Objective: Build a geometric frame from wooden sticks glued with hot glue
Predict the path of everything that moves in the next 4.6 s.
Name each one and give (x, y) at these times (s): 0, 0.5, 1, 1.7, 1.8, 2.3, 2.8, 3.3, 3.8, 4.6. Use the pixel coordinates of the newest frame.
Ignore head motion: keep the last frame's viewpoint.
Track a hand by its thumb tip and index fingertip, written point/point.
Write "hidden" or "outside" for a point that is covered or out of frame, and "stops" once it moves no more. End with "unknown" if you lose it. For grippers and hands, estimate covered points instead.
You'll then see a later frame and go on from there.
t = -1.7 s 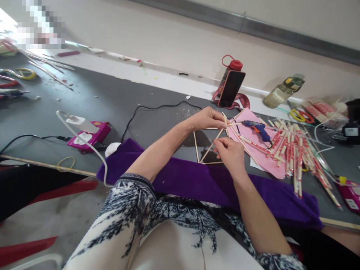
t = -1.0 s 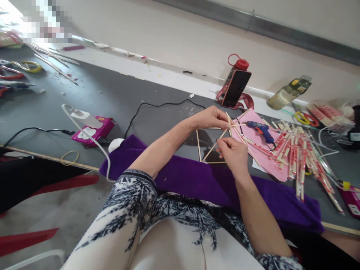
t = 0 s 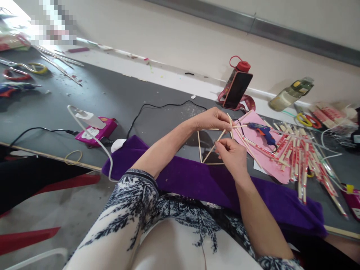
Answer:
right hand: (216, 143)/(216, 146) (215, 143)/(215, 147) (215, 143)/(214, 147) (226, 144)/(222, 146) (232, 143)/(227, 145) (240, 138)/(237, 137) (238, 135)/(238, 128) (237, 132)/(242, 120) (239, 141)/(238, 135) (215, 144)/(213, 144)

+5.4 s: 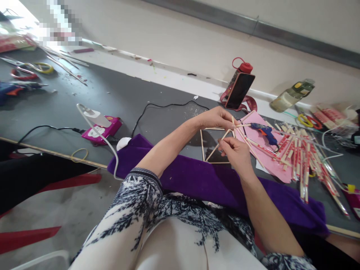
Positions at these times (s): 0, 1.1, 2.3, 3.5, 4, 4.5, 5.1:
long wooden stick: hidden hidden hidden hidden (253, 147) (248, 150) (257, 158)
right hand: (220, 141)/(219, 145) (220, 142)/(216, 144) (216, 142)/(214, 144) (217, 143)/(214, 146) (238, 152)/(232, 152) (261, 160)/(259, 161) (274, 173)/(271, 174)

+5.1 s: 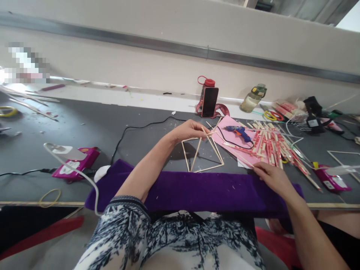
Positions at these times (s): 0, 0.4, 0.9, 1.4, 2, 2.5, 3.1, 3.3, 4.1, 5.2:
long wooden stick: (238, 158) (242, 160) (237, 157) (227, 151) (219, 148) (217, 148) (219, 148) (218, 147) (219, 147) hidden
right hand: (255, 169)/(254, 169) (267, 173)/(261, 167) (257, 169)/(254, 163) (249, 164)/(244, 158) (236, 157)/(232, 152) (231, 155)/(227, 150) (236, 156)/(232, 151) stops

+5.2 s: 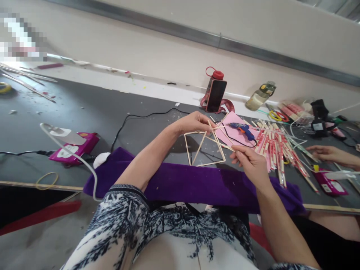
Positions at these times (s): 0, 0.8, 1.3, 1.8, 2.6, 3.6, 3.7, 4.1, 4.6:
long wooden stick: hidden (220, 142) (219, 144) (221, 143) (224, 140) (242, 151) stops

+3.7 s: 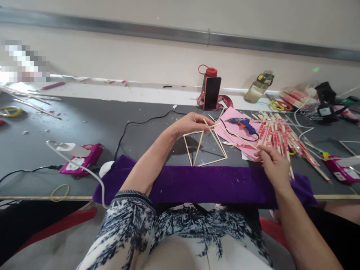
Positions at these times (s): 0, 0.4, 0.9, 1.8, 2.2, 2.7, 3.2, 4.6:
left hand: (211, 130)/(216, 129) (210, 130)/(214, 129) (210, 131)/(214, 129) (203, 126)/(207, 125) stops
right hand: (261, 152)/(258, 146) (250, 153)/(247, 148) (224, 159)/(223, 156) (232, 148)/(231, 147) (232, 142)/(230, 140) (224, 135)/(221, 135) (220, 130)/(218, 126) (221, 135)/(218, 131)

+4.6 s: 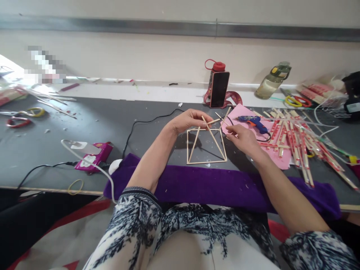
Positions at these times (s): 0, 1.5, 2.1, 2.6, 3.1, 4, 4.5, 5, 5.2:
right hand: (228, 134)/(225, 130) (223, 122)/(220, 123) (220, 134)/(216, 132) (214, 140)/(211, 139) (212, 144)/(210, 141) (215, 143)/(212, 142) (216, 142)/(214, 142) (214, 146)/(210, 145) (204, 153)/(201, 153)

